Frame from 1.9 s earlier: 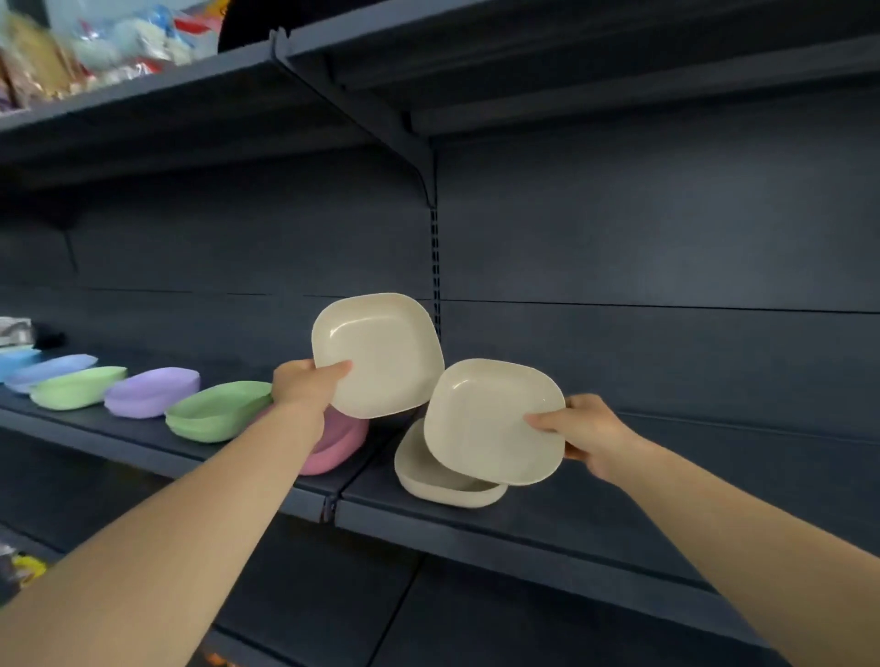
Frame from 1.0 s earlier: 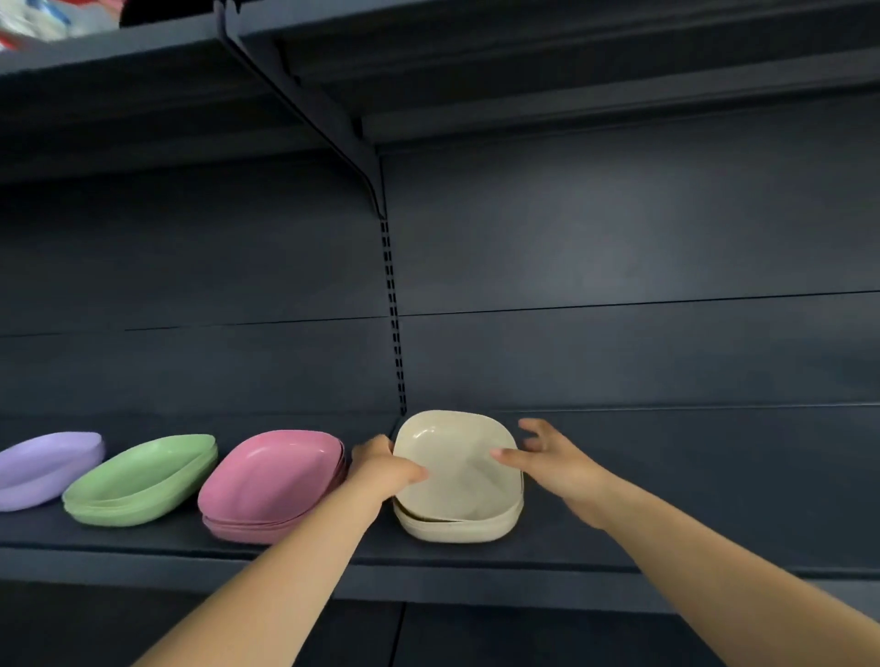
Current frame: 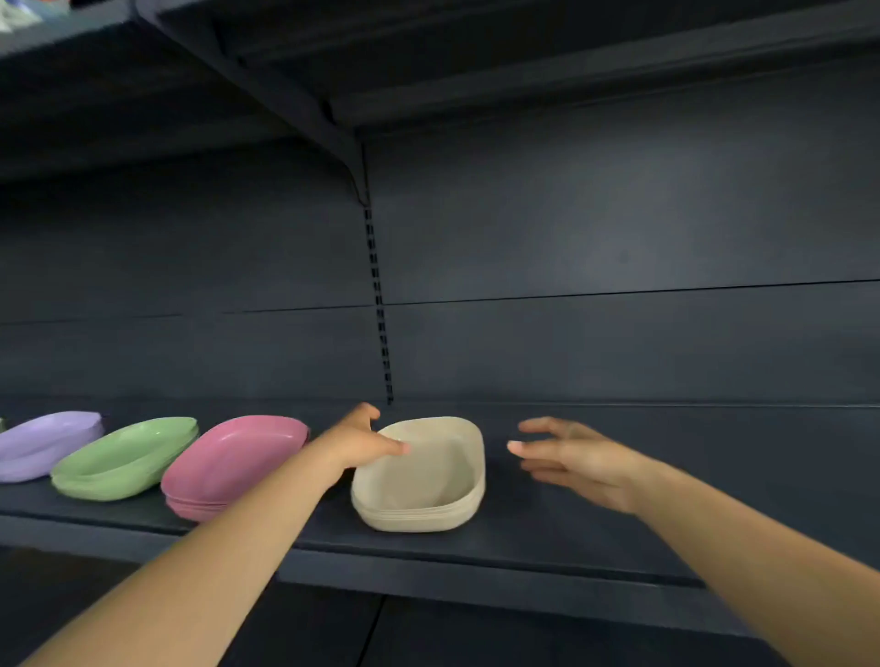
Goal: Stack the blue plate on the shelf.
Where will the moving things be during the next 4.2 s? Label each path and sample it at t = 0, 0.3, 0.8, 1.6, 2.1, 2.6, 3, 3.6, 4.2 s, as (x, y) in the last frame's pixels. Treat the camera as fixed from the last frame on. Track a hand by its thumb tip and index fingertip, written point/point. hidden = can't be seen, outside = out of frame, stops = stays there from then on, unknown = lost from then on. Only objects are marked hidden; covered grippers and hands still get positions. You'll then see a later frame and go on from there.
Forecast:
blue square plate: hidden hidden outside outside outside outside outside (268, 423) outside
blue square plate: hidden hidden outside outside outside outside outside (486, 382) (109, 351)
left hand: (410, 447)/(382, 414) (545, 429)/(516, 375) outside outside outside outside (704, 428)/(665, 423) (239, 445)/(210, 437) outside
right hand: (505, 454)/(512, 430) (820, 485)/(786, 404) outside outside outside outside outside (544, 394)/(528, 380) (149, 360)/(145, 351)

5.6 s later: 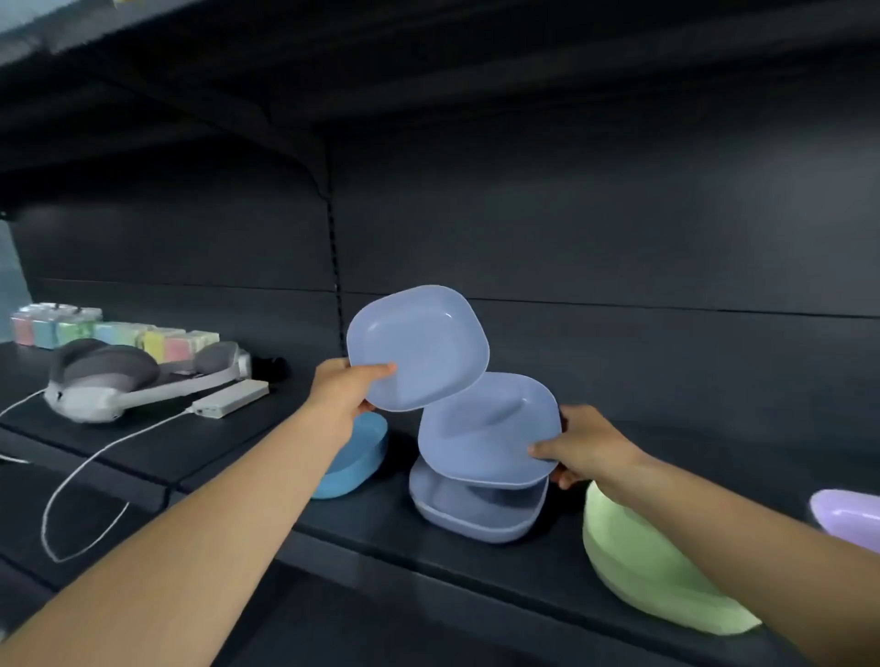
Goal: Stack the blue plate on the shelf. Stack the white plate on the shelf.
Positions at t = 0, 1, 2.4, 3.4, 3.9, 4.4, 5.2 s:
blue square plate: (418, 348) (482, 467) hidden hidden hidden hidden hidden
blue square plate: (490, 430) (464, 515) hidden hidden hidden hidden hidden
left hand: (395, 367)/(382, 363) (452, 480)/(442, 422) unknown
right hand: (534, 452)/(530, 444) (508, 489)/(514, 466) unknown

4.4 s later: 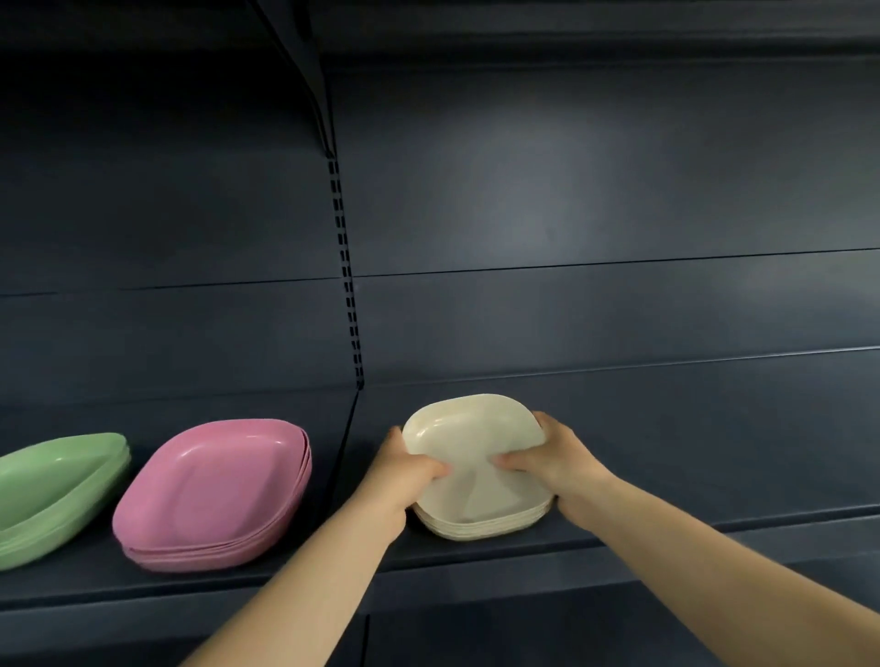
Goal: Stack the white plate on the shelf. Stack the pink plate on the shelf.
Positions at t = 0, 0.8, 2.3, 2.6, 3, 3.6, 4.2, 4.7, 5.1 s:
white square plate: (476, 457) (714, 371) (781, 355) (789, 349) stops
stack of white plates: (477, 469) (716, 378) (785, 364) (790, 355) stops
stack of pink plates: (213, 494) (213, 494) (213, 494) (213, 494) (213, 494) (213, 494) (232, 505) (257, 500) (477, 428)
left hand: (447, 467)/(430, 439) (682, 376)/(657, 360) (766, 356)/(729, 350) (750, 331)/(705, 313) (559, 346)/(537, 306) (232, 450)/(239, 415) (237, 488)/(247, 443) (234, 504)/(235, 475) (453, 421)/(430, 402)
right hand: (491, 462)/(499, 428) (725, 376)/(727, 357) (801, 361)/(796, 355) (784, 323)/(785, 282) (611, 333)/(601, 273) (268, 459)/(299, 392) (262, 494)/(296, 441) (284, 498)/(310, 461) (498, 427)/(511, 393)

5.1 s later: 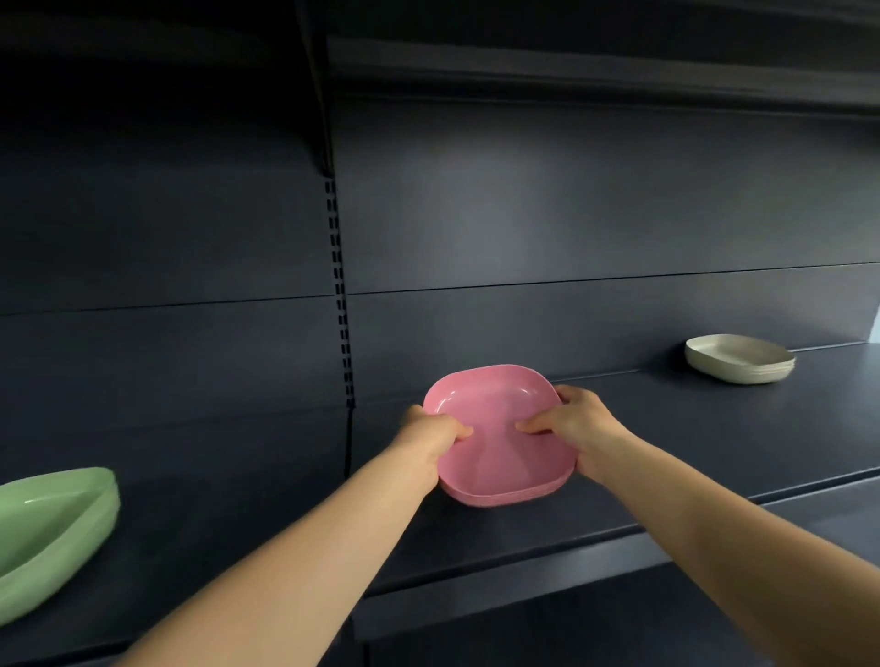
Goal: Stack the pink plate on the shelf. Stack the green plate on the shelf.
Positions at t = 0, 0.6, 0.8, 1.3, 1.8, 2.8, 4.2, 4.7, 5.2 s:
stack of pink plates: (498, 435) (669, 384) (659, 378) (648, 375) stops
stack of green plates: (52, 536) (52, 536) (52, 536) (52, 536) (52, 536) (52, 536) (194, 461) (493, 390) (557, 382)
left hand: (470, 431)/(441, 414) (645, 385)/(619, 378) (639, 376)/(606, 355) (629, 374)/(613, 359) (614, 344)/(591, 330) outside (158, 470)/(159, 422) (471, 397)/(457, 375) (535, 385)/(517, 382)
right hand: (516, 432)/(523, 400) (683, 386)/(679, 373) (669, 377)/(663, 371) (658, 374)/(653, 369) (657, 349)/(655, 329) (104, 502)/(152, 399) (182, 469)/(210, 392) (506, 393)/(517, 351) (574, 389)/(567, 373)

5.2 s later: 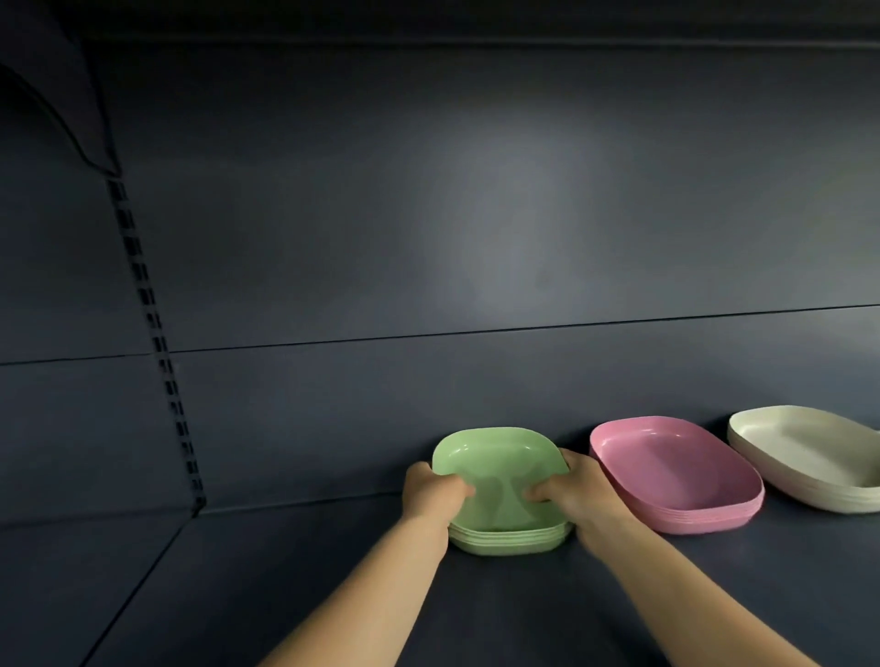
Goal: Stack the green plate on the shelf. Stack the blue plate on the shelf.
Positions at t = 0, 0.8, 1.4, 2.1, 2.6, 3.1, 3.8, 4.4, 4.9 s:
left hand: (470, 490)/(450, 478) (329, 484)/(321, 450) outside unknown
right hand: (529, 503)/(523, 473) (408, 469)/(441, 401) outside outside outside outside outside outside outside

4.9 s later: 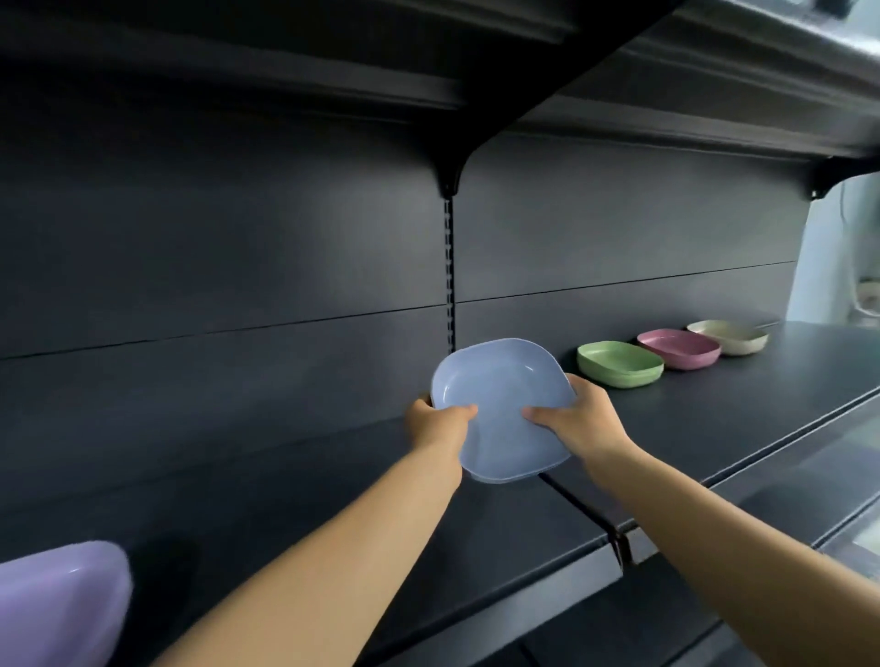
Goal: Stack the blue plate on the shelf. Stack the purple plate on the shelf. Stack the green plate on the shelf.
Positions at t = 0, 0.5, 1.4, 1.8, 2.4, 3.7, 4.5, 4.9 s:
blue square plate: (503, 408) (559, 384) (547, 380) stops
stack of blue plates: (503, 413) (561, 391) (550, 386) stops
stack of purple plates: (62, 605) (62, 605) (62, 605) (62, 605) (62, 605) (468, 469) (627, 431) (640, 430)
left hand: (473, 403)/(451, 401) (540, 390)/(529, 385) (529, 385)/(516, 383) (470, 375)/(451, 356) (21, 528)/(49, 461) (440, 467)/(406, 437) (606, 430)/(571, 421) (582, 406)/(550, 394)
right hand: (524, 413)/(529, 392) (580, 395)/(572, 386) (560, 381)/(555, 365) (521, 373)/(518, 326) (210, 484)/(233, 395) (489, 462)/(478, 432) (642, 433)/(628, 423) (614, 398)/(601, 359)

